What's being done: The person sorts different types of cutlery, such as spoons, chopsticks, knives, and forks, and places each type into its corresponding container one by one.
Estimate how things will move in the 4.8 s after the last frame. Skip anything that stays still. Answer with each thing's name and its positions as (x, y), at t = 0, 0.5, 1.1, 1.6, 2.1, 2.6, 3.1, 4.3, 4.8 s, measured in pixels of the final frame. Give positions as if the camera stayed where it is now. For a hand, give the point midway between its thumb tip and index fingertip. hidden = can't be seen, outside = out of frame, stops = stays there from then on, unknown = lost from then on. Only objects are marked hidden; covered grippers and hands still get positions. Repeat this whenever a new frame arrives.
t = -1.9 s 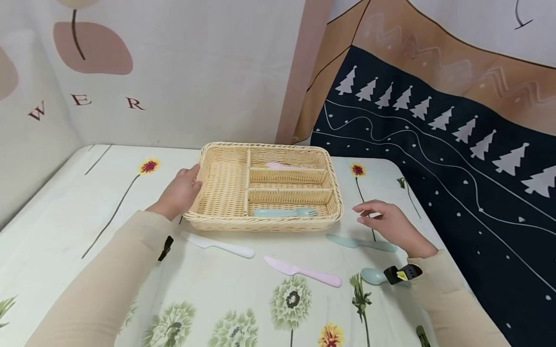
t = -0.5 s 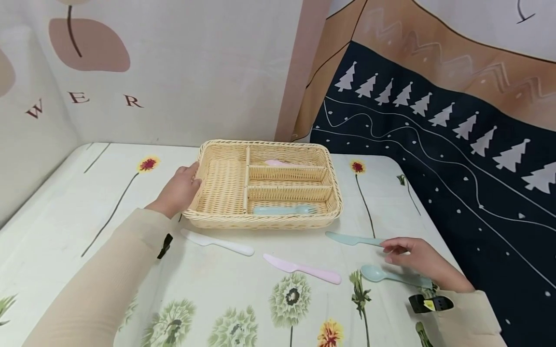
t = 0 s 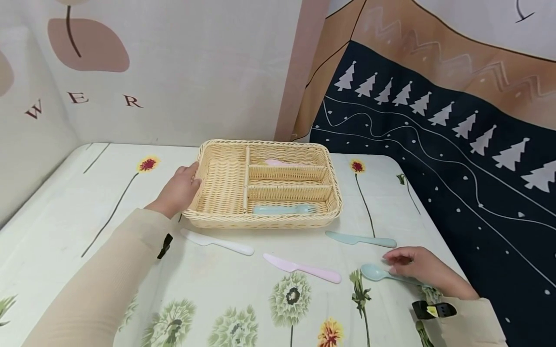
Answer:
light blue plastic spoon: (391, 276) (390, 276) (391, 275) (389, 266) (387, 234) (373, 210) (356, 194) (320, 168) (308, 158)
right hand: (380, 266) (382, 272) (381, 278) (379, 270) (378, 234) (363, 211) (347, 196) (312, 168) (299, 160)

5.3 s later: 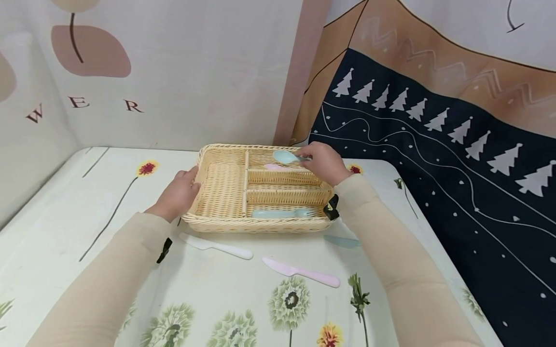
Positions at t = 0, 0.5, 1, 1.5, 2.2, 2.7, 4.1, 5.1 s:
light blue plastic spoon: (300, 159) (292, 159) (285, 160) (281, 163) (280, 164) (282, 168) (292, 168) (292, 168)
right hand: (290, 160) (284, 160) (277, 161) (274, 163) (273, 164) (274, 163) (279, 169) (287, 207)

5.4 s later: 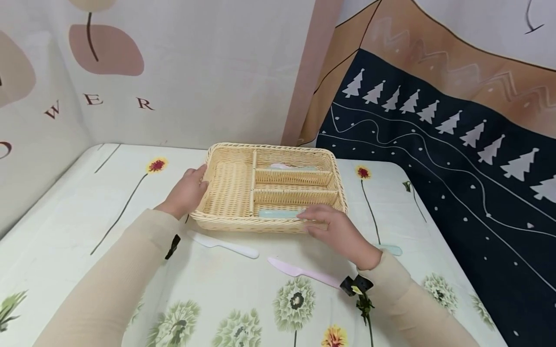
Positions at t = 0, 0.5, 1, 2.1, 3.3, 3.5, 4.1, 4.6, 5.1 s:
pink plastic knife: (307, 273) (307, 273) (307, 273) (305, 271) (292, 251) (285, 240) (266, 221) (248, 202) (233, 189)
right hand: (292, 224) (293, 246) (293, 262) (295, 271) (281, 251) (274, 242) (256, 219) (238, 201) (222, 188)

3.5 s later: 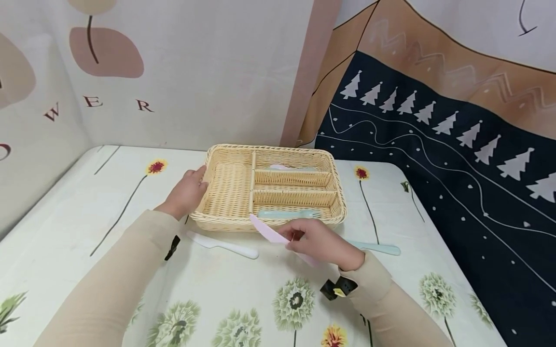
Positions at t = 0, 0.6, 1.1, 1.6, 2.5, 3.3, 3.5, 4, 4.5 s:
pink plastic knife: (284, 240) (266, 221) (248, 202) (233, 190) (224, 180) (220, 181) (219, 184) (217, 190) (217, 191)
right hand: (273, 242) (255, 219) (237, 201) (221, 188) (214, 173) (211, 177) (209, 180) (207, 189) (208, 189)

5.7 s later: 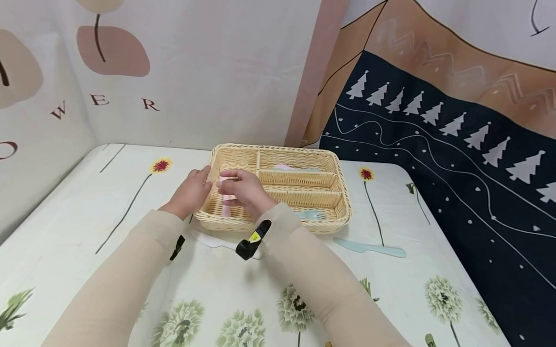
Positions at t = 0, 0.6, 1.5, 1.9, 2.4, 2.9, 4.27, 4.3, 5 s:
right hand: (210, 180) (208, 197) (205, 230) (207, 240) (210, 245) (214, 244) (220, 249) (220, 249) (225, 247)

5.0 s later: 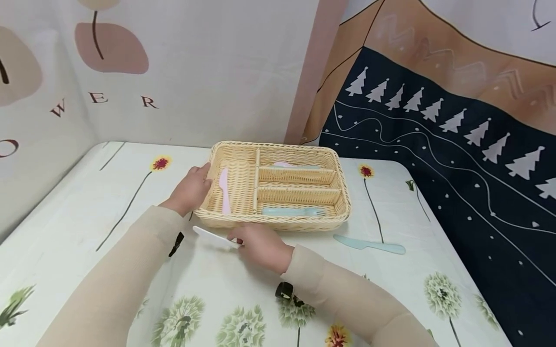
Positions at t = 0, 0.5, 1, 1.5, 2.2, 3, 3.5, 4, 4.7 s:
white plastic knife: (230, 242) (234, 233) (234, 215) (231, 191) (226, 180) (223, 180) (222, 183) (221, 187) (220, 190)
right hand: (225, 245) (228, 235) (226, 217) (222, 193) (216, 179) (212, 179) (213, 181) stops

